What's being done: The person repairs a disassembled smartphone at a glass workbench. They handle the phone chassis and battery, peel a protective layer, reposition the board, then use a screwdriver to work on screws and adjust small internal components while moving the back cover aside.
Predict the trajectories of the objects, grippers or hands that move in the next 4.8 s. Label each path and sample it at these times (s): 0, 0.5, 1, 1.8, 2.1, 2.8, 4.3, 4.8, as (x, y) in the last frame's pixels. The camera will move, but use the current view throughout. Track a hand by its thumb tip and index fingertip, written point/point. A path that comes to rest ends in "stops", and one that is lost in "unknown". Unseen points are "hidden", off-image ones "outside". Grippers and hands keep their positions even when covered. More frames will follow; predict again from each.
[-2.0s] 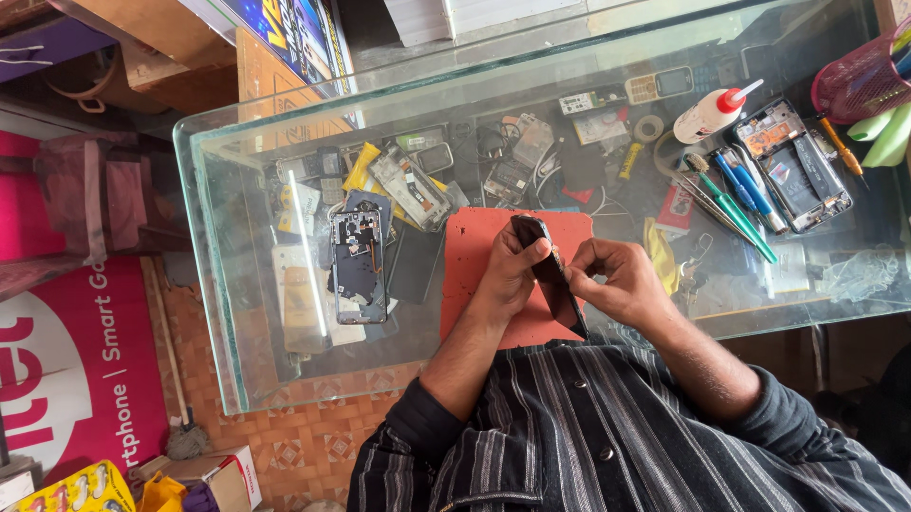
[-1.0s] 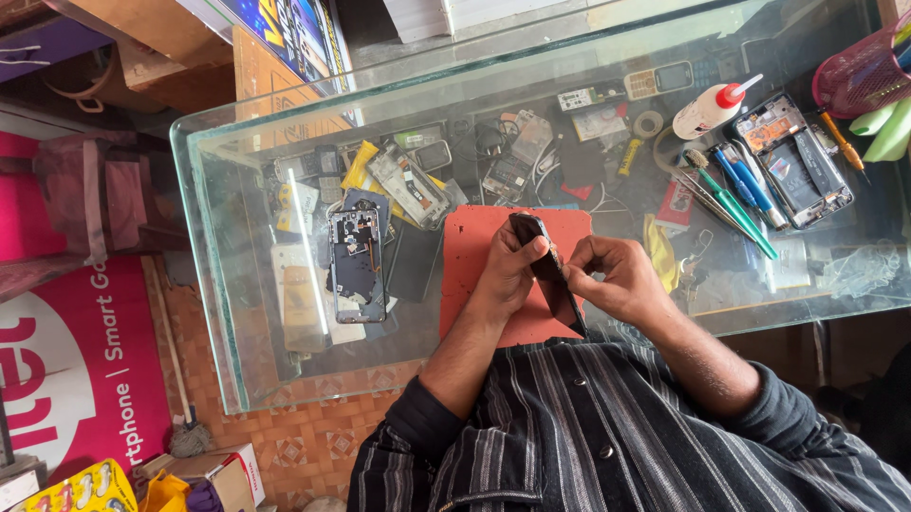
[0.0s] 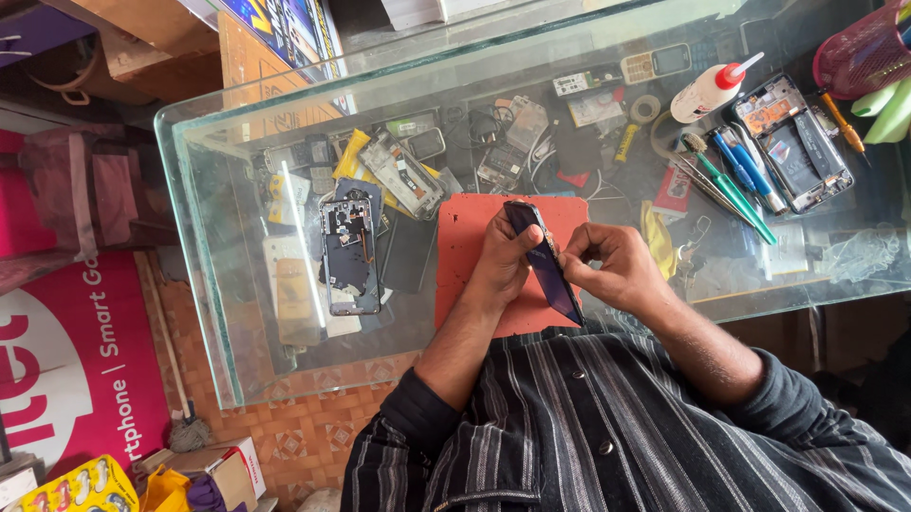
smartphone with exposed battery: (545, 263) (545, 232) (517, 254) (544, 230) stops
phone mid-frame: (350, 257) (350, 257) (350, 257) (350, 257) (351, 245) (425, 240) (543, 283) (542, 283)
red work mat: (510, 266) (510, 266) (510, 266) (542, 253) stops
left hand: (540, 224)/(534, 213) (491, 209)/(521, 197) (416, 274)/(416, 261) (409, 267)/(336, 247) (393, 269)/(318, 247) (454, 285)/(409, 228) (494, 306)/(504, 290) (497, 305)/(506, 288)
right hand: (562, 262)/(571, 265) (565, 263)/(572, 227) (546, 285)/(524, 254) (575, 266)/(545, 241) (568, 259)/(545, 241) (565, 269)/(558, 232) (544, 266)/(537, 258) (546, 265)/(532, 256)

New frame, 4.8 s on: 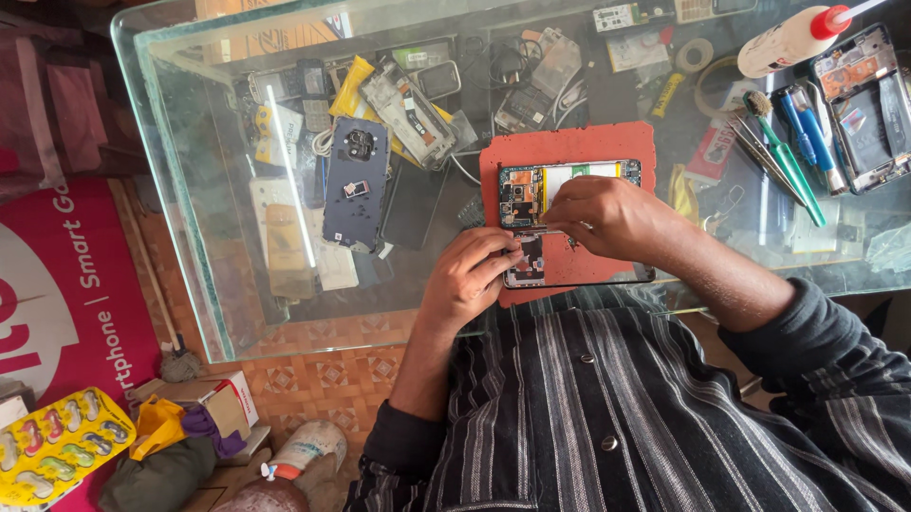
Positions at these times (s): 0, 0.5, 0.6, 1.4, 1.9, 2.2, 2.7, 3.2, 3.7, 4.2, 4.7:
phone mid-frame: (569, 260) (570, 261) (570, 260) (570, 260) (570, 261) (565, 231) (574, 197) stops
left hand: (506, 269)/(519, 254) (506, 269)/(519, 254) (507, 268)/(519, 253) (508, 269)/(519, 253) (506, 272)/(518, 253) (501, 245)/(498, 217) (521, 245)/(498, 182) (512, 237)/(505, 179) (516, 238)/(509, 184) (514, 240)/(505, 188) (515, 223)/(504, 183)
right hand: (562, 230)/(549, 219) (577, 231)/(544, 215) (576, 232)/(544, 213) (570, 239)/(557, 222) (576, 240)/(578, 229) (621, 191)/(610, 174) (614, 242)/(624, 160) (617, 239)/(624, 155) (625, 235)/(626, 156) (620, 237)/(624, 161) (608, 222)/(590, 179)

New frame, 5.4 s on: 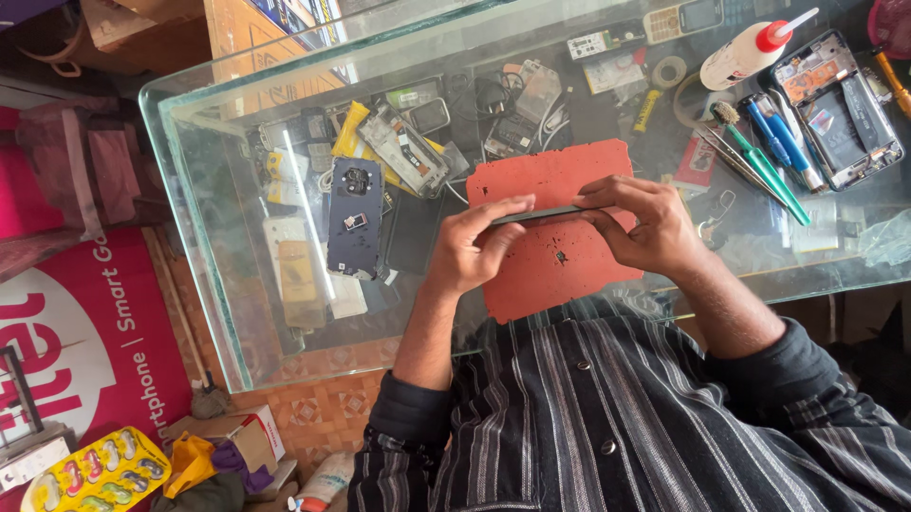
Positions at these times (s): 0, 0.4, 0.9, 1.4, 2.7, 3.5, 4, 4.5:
smartphone with exposed battery: (542, 215) (550, 214) (553, 233) (581, 237) (561, 244) (579, 220) (601, 229) (556, 222)
phone mid-frame: (542, 215) (549, 214) (554, 233) (584, 239) (562, 244) (581, 220) (603, 229) (554, 224)
left hand: (524, 228)/(525, 204) (540, 222)/(543, 193) (519, 247)/(531, 223) (540, 254)/(554, 214) (535, 273)/(523, 229) (553, 256)/(501, 172) (544, 264)/(551, 233) (463, 242)/(459, 209)
right hand: (587, 216)/(581, 201) (577, 219)/(567, 208) (597, 251)/(600, 209) (625, 227)/(627, 213) (595, 239)/(601, 224) (627, 222)/(635, 203) (627, 228)/(631, 198) (606, 240)/(590, 223)

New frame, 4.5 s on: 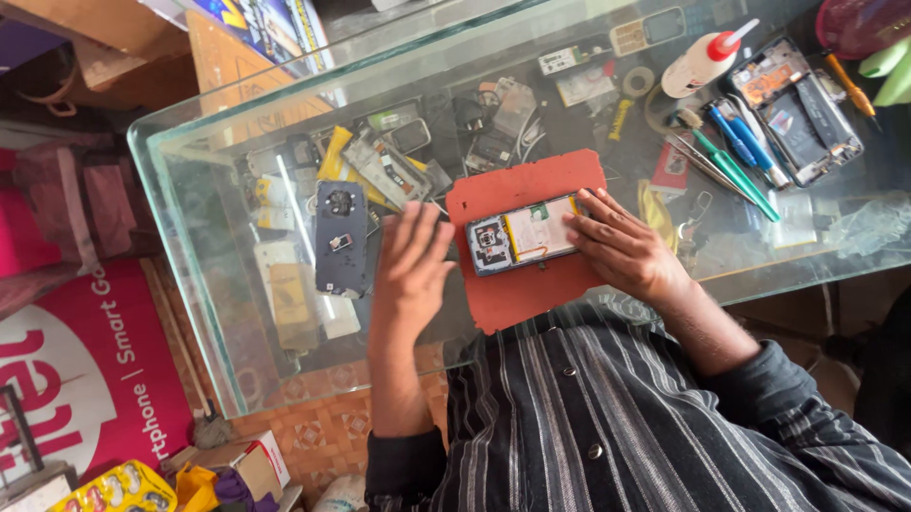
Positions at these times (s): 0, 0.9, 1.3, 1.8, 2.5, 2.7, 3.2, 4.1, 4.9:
blue phone back cover: (340, 239) (408, 218) (416, 228) stops
small SIM tray: (340, 242) (340, 242) (420, 233) (422, 232) (417, 228) (406, 238) (377, 265) (393, 288) (539, 256)
small blue screwdriver: (733, 138) (733, 138) (711, 121) (668, 179) (634, 171) (645, 195) stops
left hand: (450, 256)/(443, 224) (436, 242)/(396, 223) (417, 251)/(407, 235) (425, 242)/(413, 238) (433, 231)/(420, 222) (434, 231)/(417, 228) (373, 267)/(367, 252) (401, 300)/(393, 294) (536, 264)/(540, 260)
right hand: (590, 246)/(572, 230) (734, 162)/(734, 150) (740, 156)/(741, 150) (686, 194)/(701, 192) (635, 199)/(646, 200) (606, 210)/(614, 209) (425, 239)/(429, 230) (431, 240)/(427, 232) (581, 256)/(574, 246)

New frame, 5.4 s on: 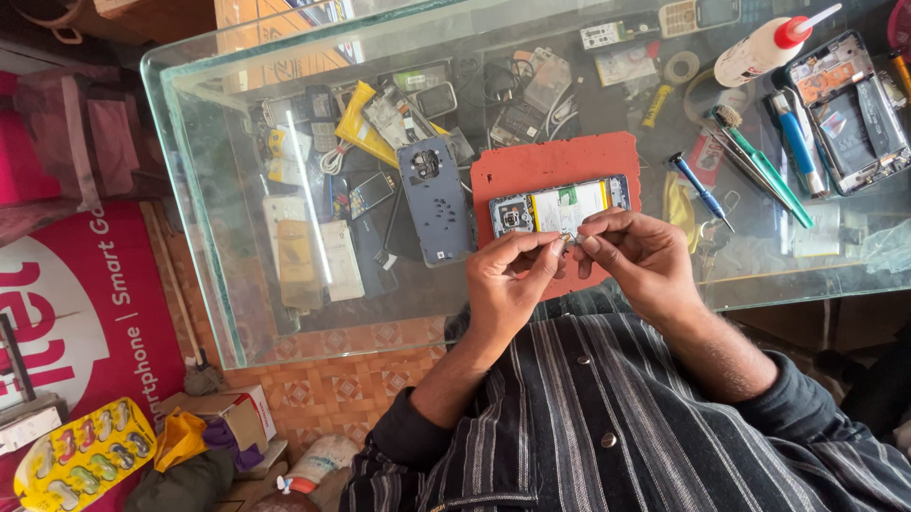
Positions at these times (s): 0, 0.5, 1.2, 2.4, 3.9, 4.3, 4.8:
smartphone with exposed battery: (559, 208) (559, 208) (559, 208) (598, 238) (588, 269) (603, 260) (608, 257)
left hand: (556, 249)/(559, 237) (560, 256)/(564, 242) (562, 256)/(564, 242) (531, 242)/(530, 228) (529, 277)/(538, 257) (554, 272)/(542, 251) (548, 265)/(563, 236)
right hand: (591, 244)/(586, 233) (583, 251)/(577, 236) (578, 250)/(576, 236) (620, 230)/(593, 197) (614, 284)/(604, 250) (629, 269)/(635, 241) (622, 268)/(627, 237)

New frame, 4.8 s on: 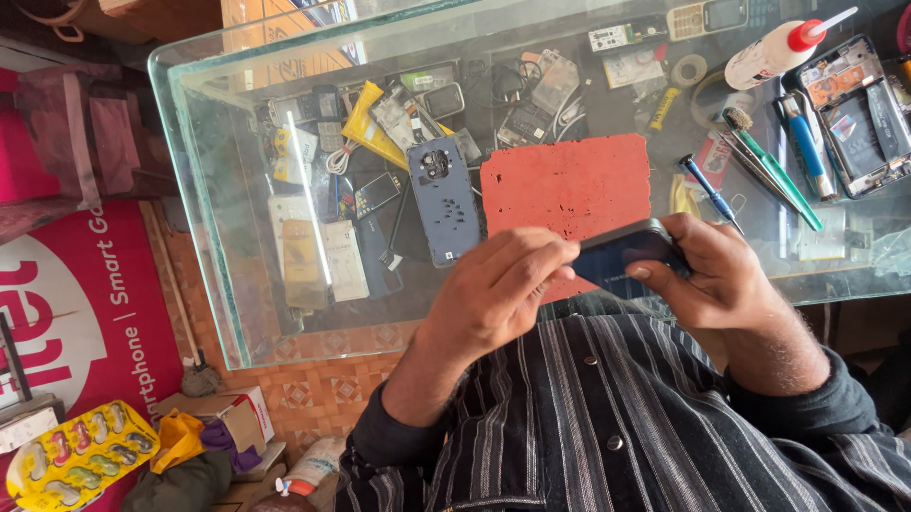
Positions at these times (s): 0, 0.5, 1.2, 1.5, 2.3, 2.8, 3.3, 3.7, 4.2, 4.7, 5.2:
smartphone with exposed battery: (623, 257) (586, 204) stops
small blue screwdriver: (710, 192) (710, 192) (706, 168) (706, 220) (623, 280) (563, 239) (559, 239) (569, 230) (554, 236) (553, 229) (563, 221)
left hand: (558, 266)/(576, 237) (437, 220)/(435, 211) (445, 215)/(439, 211) (471, 249)/(460, 244) (569, 280)/(535, 265) (546, 248)/(537, 223) (540, 247)/(541, 230) (462, 235)/(463, 228) (440, 230)/(436, 226) (437, 220)/(430, 221) (489, 242)/(465, 227)
right hand: (631, 270)/(636, 239) (568, 247)/(534, 211) (711, 192)/(716, 175) (680, 231)/(712, 214) (602, 300)/(610, 283) (577, 247)/(592, 240) (575, 249)/(587, 238) (561, 246)/(579, 225) (559, 249)/(579, 235) (560, 246)/(579, 226) (559, 246)/(582, 223)

